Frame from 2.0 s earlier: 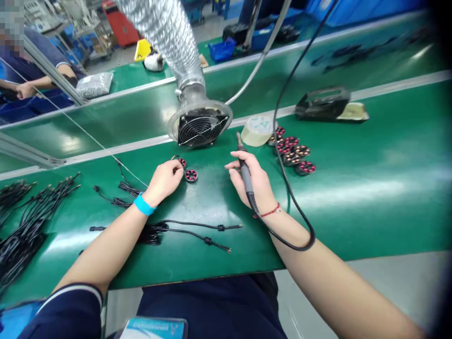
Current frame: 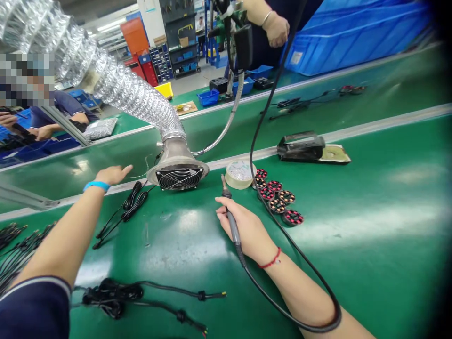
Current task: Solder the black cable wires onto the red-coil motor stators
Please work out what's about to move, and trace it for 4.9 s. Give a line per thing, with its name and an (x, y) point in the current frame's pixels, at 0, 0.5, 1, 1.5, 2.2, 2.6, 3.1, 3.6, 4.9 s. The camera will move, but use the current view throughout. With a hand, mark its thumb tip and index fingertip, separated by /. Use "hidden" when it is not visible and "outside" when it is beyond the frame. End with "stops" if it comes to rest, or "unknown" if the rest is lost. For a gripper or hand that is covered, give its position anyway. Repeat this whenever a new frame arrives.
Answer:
grey soldering iron: (232, 221) (236, 221) (238, 225) (219, 242) (224, 243) (227, 241) (228, 238) (235, 234) (196, 247)
pair of red-coil stators with black cables attached: (134, 201) (137, 183) (124, 164) stops
pair of bundled black cables: (120, 297) (120, 297) (120, 297) (120, 297) (120, 297) (108, 307) (117, 279) (117, 289) (110, 280)
thin silver solder wire: (81, 196) (81, 196) (77, 201) (117, 223) (50, 266) stops
left hand: (136, 167)/(126, 173) (130, 191)/(125, 186) (130, 216)/(127, 224) (198, 242)/(197, 259) (113, 288)/(125, 272) (95, 295)/(104, 287) (107, 293)/(113, 269) (154, 266)/(150, 275) (175, 254)/(174, 247)
right hand: (223, 215)/(214, 202) (223, 214)/(217, 202) (221, 216)/(217, 203) (204, 246)/(199, 224) (210, 247)/(202, 226) (211, 242)/(205, 218) (212, 238)/(208, 216) (225, 234)/(216, 217) (184, 255)/(182, 231)

